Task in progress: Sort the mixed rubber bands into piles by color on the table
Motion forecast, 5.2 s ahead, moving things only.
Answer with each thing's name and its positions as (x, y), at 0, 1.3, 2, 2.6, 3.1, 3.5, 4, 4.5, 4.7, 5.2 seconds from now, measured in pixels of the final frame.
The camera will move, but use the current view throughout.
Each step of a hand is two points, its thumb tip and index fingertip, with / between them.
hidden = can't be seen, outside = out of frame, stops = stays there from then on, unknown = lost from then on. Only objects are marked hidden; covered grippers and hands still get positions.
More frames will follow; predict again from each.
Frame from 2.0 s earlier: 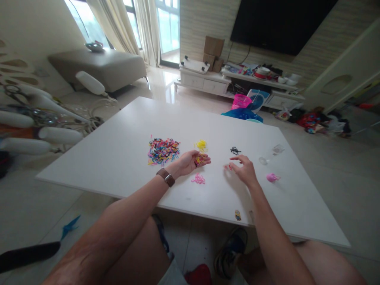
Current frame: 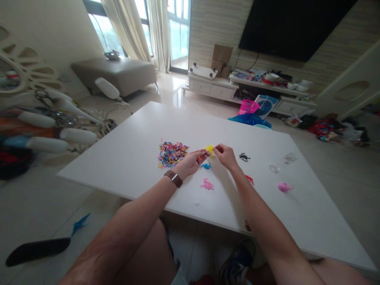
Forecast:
left hand: (205, 154)/(206, 150) (202, 152)/(212, 153) (204, 153)/(214, 154) (206, 152)/(217, 156) (204, 153)/(212, 154) (202, 154)/(206, 150) (200, 152)/(201, 149) (207, 155)/(207, 153) (206, 154)/(205, 153) (203, 150)/(203, 149)
right hand: (213, 149)/(214, 152) (205, 168)/(201, 166) (245, 152)/(245, 152) (207, 162)/(207, 163) (210, 150)/(210, 152) (213, 146)/(213, 148) (211, 149)/(212, 150) (210, 149)/(210, 151) (214, 146)/(214, 148) (215, 151)/(215, 153)

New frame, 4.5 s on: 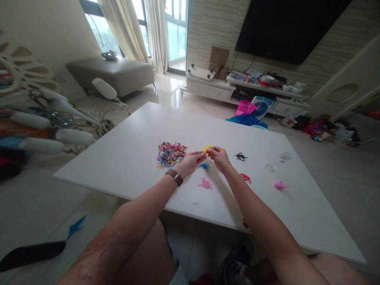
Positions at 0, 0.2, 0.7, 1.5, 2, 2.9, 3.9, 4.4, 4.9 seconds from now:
handful of mixed rubber bands: (201, 158) (199, 157) (198, 156) (204, 165) (203, 166) (195, 156) (207, 168) stops
red rubber band: hidden hidden hidden (211, 162) (242, 175) hidden hidden hidden hidden
pink rubber band: hidden hidden hidden hidden hidden hidden (209, 169) (213, 177) hidden
left hand: (205, 155)/(206, 153) (204, 154)/(204, 153) (202, 150)/(201, 149) (210, 161)/(212, 163) (209, 160)/(212, 164) (197, 152)/(203, 152) (211, 161)/(219, 164) stops
right hand: (208, 149)/(208, 151) (212, 146)/(212, 148) (213, 151)/(213, 153) (211, 161)/(210, 162) (245, 175)/(245, 176) (240, 177)/(239, 173) (208, 177)/(209, 169) (213, 178)/(212, 179) (213, 168)/(211, 166)

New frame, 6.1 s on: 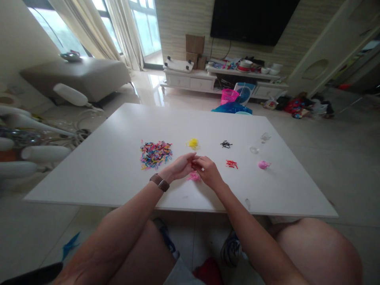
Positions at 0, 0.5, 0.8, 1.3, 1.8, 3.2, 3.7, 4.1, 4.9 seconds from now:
red rubber band: (193, 163) (234, 156) (236, 163) hidden hidden hidden hidden hidden hidden
left hand: (197, 155)/(201, 160) (184, 153)/(187, 152) (184, 167)/(189, 158) (170, 153)/(176, 148) (160, 159)/(161, 159) (188, 158)/(189, 157) (159, 146)/(160, 147) (157, 147)/(158, 148) (154, 148)/(156, 149)
right hand: (194, 166)/(191, 167) (234, 156)/(232, 156) (237, 162)/(237, 165) (217, 153)/(216, 153) (199, 150)/(197, 151) (197, 152)/(195, 153) (171, 161)/(173, 161) (175, 152)/(175, 153) (170, 153)/(170, 155)

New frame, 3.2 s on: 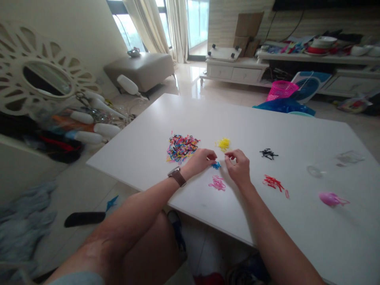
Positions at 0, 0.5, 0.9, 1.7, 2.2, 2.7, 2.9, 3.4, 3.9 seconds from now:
blue rubber band: hidden hidden hidden (194, 147) (204, 150) hidden hidden hidden hidden
left hand: (215, 160)/(217, 160) (186, 141)/(186, 142) (184, 141)/(185, 143) (181, 142)/(183, 144) (181, 143)/(183, 144) (182, 144)/(183, 146) stops
right hand: (227, 156)/(225, 156) (196, 159)/(197, 160) (202, 150)/(201, 151) (196, 150)/(195, 152) (206, 150)/(207, 151) (213, 155)/(210, 153) (201, 149)/(199, 148) (202, 149)/(199, 150) (212, 159)/(206, 157)

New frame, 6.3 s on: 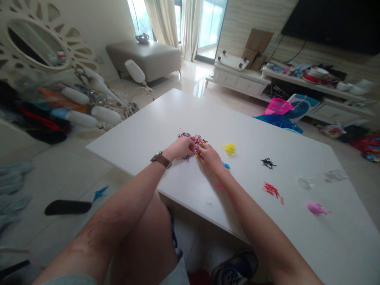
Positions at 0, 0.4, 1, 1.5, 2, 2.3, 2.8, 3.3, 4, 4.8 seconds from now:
yellow rubber band: (198, 150) (229, 145) hidden hidden hidden hidden hidden hidden hidden hidden
yellow rubber band: hidden hidden (199, 150) (225, 145) hidden hidden hidden hidden hidden hidden
pink rubber band: hidden hidden hidden hidden (203, 155) (203, 157) (203, 158) (224, 182) hidden hidden
pile of pink rubber bands: (220, 186) (220, 186) (220, 186) (220, 186) (220, 186) (220, 186) (220, 186) (220, 186) (219, 191) (223, 203)
right hand: (199, 154)/(197, 156) (229, 146)/(228, 145) (199, 153)/(197, 152) (224, 143)/(223, 144) (205, 155)/(205, 156) (209, 154)/(207, 156) (206, 158)/(204, 160) (226, 183)/(226, 185) (217, 191)/(216, 195) (209, 164)/(208, 162)

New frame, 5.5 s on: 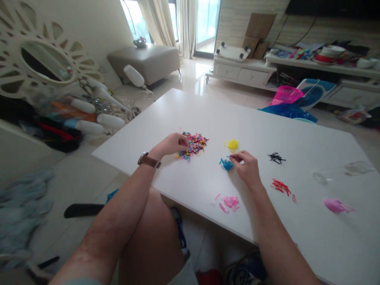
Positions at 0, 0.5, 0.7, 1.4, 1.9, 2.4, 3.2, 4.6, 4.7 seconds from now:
blue rubber band: hidden hidden hidden (209, 161) (230, 158) (231, 159) hidden hidden hidden
pink rubber band: hidden hidden hidden hidden hidden hidden (236, 187) (230, 194) hidden
left hand: (189, 149)/(189, 150) (185, 160)/(186, 159) (185, 159)/(185, 160) (205, 160)/(205, 162) (194, 163)/(194, 162) (196, 170)/(198, 172) (231, 171)/(227, 169) (226, 195)/(239, 196) (223, 192)/(235, 195)
right hand: (230, 157)/(228, 157) (230, 158)/(229, 157) (231, 158)/(230, 158) (218, 164)/(216, 159) (232, 159)/(229, 158) (233, 158)/(232, 159) (229, 161)/(226, 160) (236, 154)/(235, 158) (237, 154)/(235, 158)

